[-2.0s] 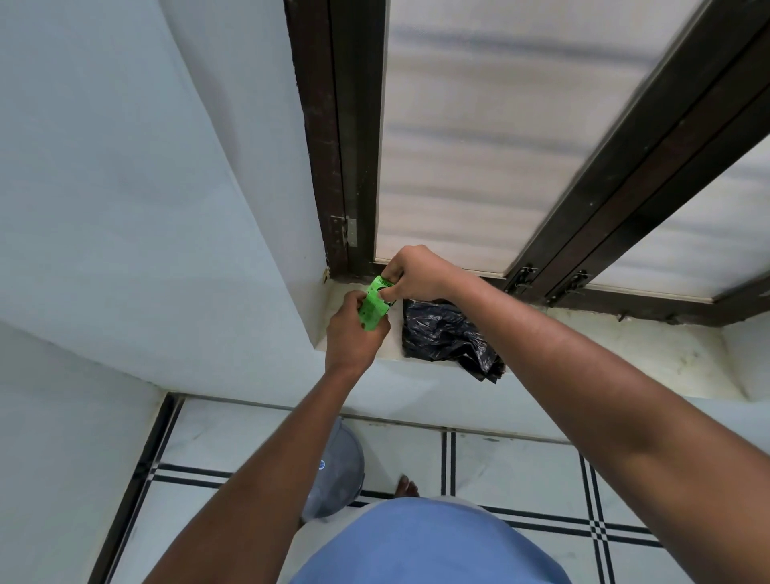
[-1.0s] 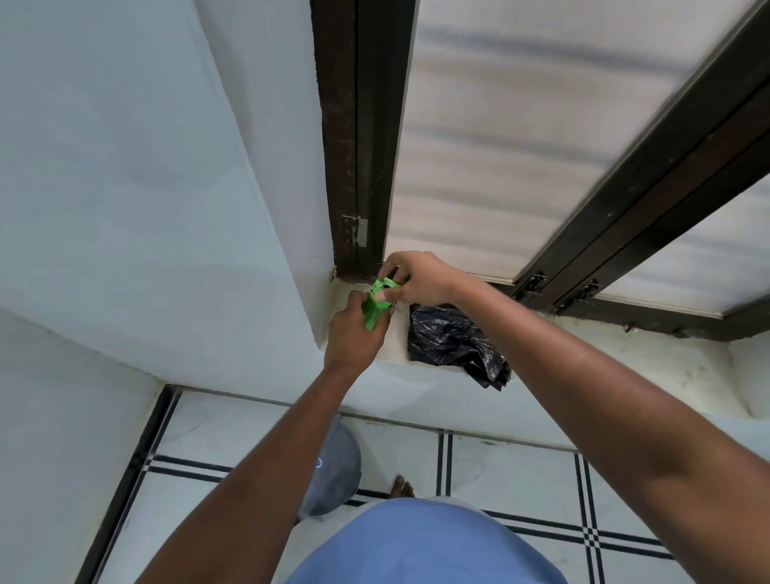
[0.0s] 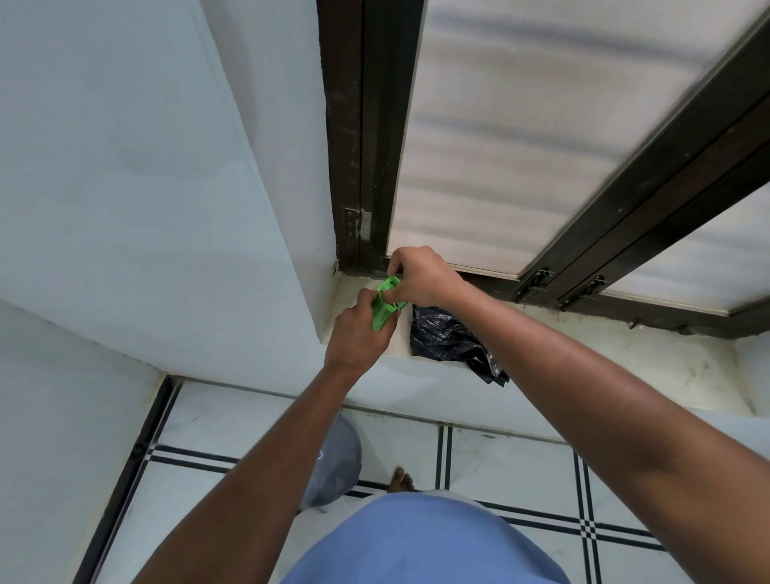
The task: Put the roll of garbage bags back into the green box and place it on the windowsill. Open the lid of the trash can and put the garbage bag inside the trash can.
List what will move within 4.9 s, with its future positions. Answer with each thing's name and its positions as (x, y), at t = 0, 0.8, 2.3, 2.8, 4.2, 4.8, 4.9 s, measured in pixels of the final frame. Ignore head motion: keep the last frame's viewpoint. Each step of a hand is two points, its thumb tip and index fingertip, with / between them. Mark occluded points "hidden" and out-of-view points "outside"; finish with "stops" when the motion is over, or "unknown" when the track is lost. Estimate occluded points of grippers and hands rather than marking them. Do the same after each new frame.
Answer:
green and black garbage bag box: (386, 302) (377, 306) (362, 310) stops
black plastic garbage bag: (451, 340) (451, 340) (451, 442) outside outside outside outside
left hand: (397, 311)/(374, 298) (359, 299)/(353, 307) (391, 356)/(394, 360) (250, 519)/(256, 493) outside/(283, 519) outside/(261, 541) outside/(261, 555)
right hand: (384, 298)/(393, 277) (401, 321)/(400, 311) (434, 369)/(426, 378) (261, 490)/(284, 485) (306, 564)/outside outside/(289, 567) (294, 583)/(304, 556)

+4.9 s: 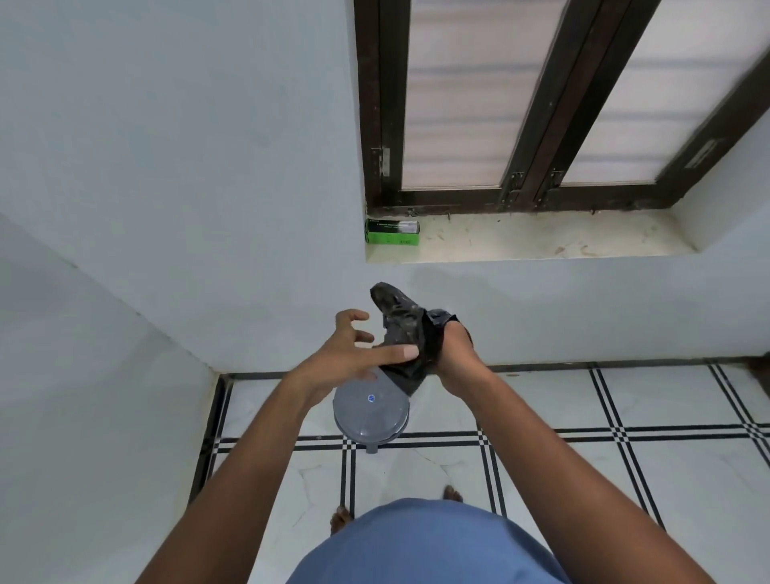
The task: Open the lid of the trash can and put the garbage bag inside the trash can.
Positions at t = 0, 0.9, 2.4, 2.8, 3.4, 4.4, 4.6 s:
black plastic garbage bag: (410, 335) (380, 356) (368, 347) (358, 371) (374, 377) (402, 360) (407, 372)
left hand: (409, 346)/(377, 323) (324, 321)/(345, 324) (330, 304)/(339, 305) (361, 354)/(344, 350) (303, 331)/(321, 336) (357, 360)/(359, 355) (365, 362)/(368, 359)
right hand: (404, 321)/(402, 332) (412, 298)/(405, 303) (409, 334)/(446, 290) (413, 308)/(402, 322) (446, 322)/(432, 334) (453, 311)/(435, 327) (450, 331)/(438, 343)

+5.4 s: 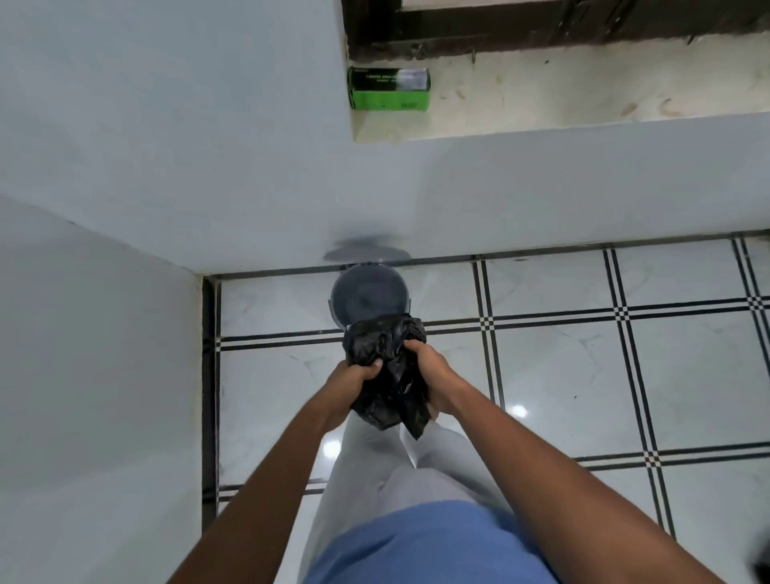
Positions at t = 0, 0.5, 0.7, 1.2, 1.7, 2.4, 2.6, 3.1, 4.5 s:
black plastic garbage bag: (387, 367) (374, 321) (375, 309) (354, 307) (367, 302) (366, 296) (362, 282) (366, 289) (366, 294)
left hand: (383, 365)/(385, 361) (377, 337)/(380, 329) (376, 325)/(380, 316) (357, 314)/(361, 308) (345, 288)/(343, 294) (327, 275)/(334, 278) (327, 262)/(333, 266) (329, 281)/(335, 296) (324, 300)/(326, 304)
right hand: (405, 347)/(389, 359) (389, 323)/(371, 327) (389, 312)/(373, 314) (362, 304)/(349, 311) (392, 292)/(390, 296) (410, 266)/(406, 278) (405, 254)/(402, 264) (410, 271)/(409, 289) (403, 276)/(399, 280)

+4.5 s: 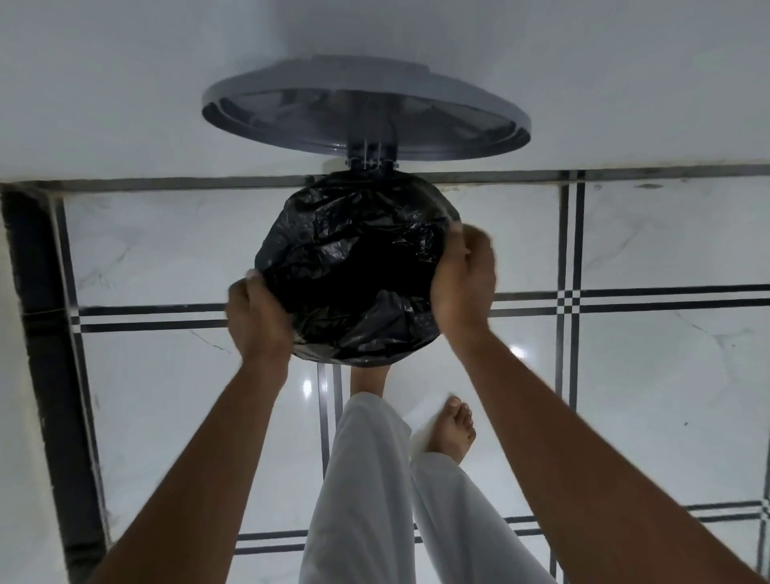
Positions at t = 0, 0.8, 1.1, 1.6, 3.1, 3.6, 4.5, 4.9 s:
black plastic garbage bag: (359, 267) (364, 277) (365, 273) (360, 257) (341, 263) (346, 266) (358, 275) (364, 277)
left hand: (249, 277)/(262, 280) (313, 176)/(316, 195) (308, 159)/(312, 184) (369, 261)/(359, 265) (379, 278)/(371, 266) (374, 298)/(369, 292) (335, 321)/(287, 304) (252, 261)/(284, 280)
right hand: (462, 228)/(445, 235) (410, 176)/(403, 196) (422, 171)/(420, 180) (427, 227)/(448, 207) (435, 223)/(453, 204) (435, 221)/(454, 204) (458, 256)/(469, 253) (457, 246)/(438, 252)

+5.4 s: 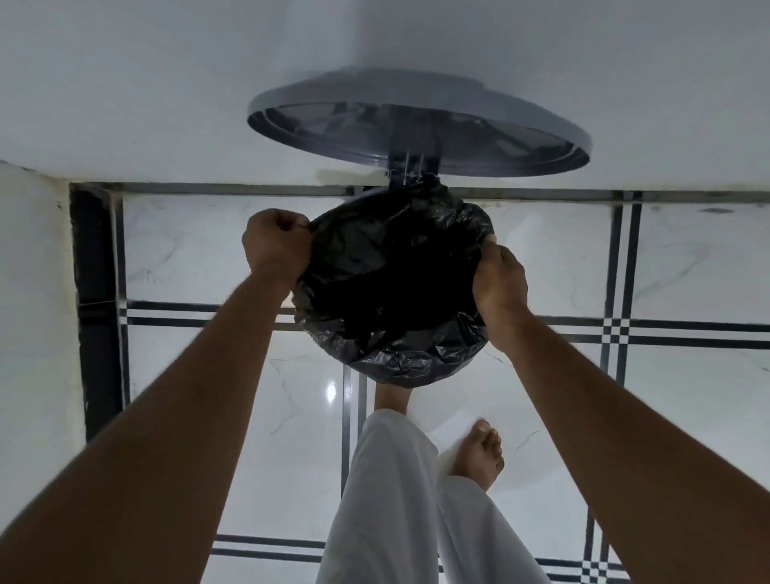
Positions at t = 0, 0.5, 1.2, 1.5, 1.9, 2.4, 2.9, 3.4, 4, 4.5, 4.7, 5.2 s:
left hand: (296, 227)/(302, 229) (344, 184)/(346, 200) (337, 204)/(344, 212) (291, 229)/(293, 256) (341, 370)/(357, 363) (356, 372)/(367, 349) (342, 368)/(354, 358) (295, 294)/(327, 287) (281, 214)/(315, 248) (323, 243)/(326, 256) (401, 294)/(407, 286) (401, 351)/(386, 304)
right hand: (496, 238)/(473, 248) (468, 207)/(466, 197) (463, 178)/(459, 224) (501, 234)/(510, 250) (505, 321)/(493, 338) (475, 341)/(461, 324) (492, 335)/(474, 330) (495, 262)/(483, 260) (505, 220)/(486, 237) (493, 246)/(482, 257) (442, 278)/(431, 285) (413, 334)/(431, 304)

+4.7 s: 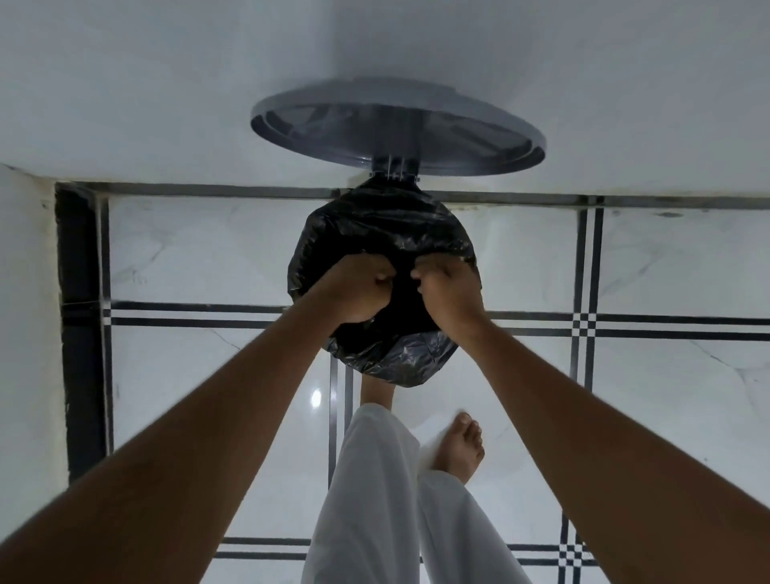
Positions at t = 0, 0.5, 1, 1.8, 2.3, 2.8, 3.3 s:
black plastic garbage bag: (386, 279) (389, 270) (387, 273) (389, 271) (395, 273) (410, 288) (410, 288)
round gray trash can lid: (398, 128) (398, 128) (398, 128) (398, 128) (398, 128) (398, 128) (424, 134)
left hand: (388, 284)/(393, 278) (387, 339)/(373, 296) (383, 296)/(384, 281) (387, 282)/(377, 280) (392, 296)/(387, 291) (391, 263)/(401, 267) (379, 78)/(370, 71)
right hand: (425, 269)/(415, 276) (399, 322)/(415, 295) (400, 293)/(405, 253) (405, 298)/(414, 257) (407, 274)/(410, 241) (442, 254)/(441, 232) (532, 132)/(520, 112)

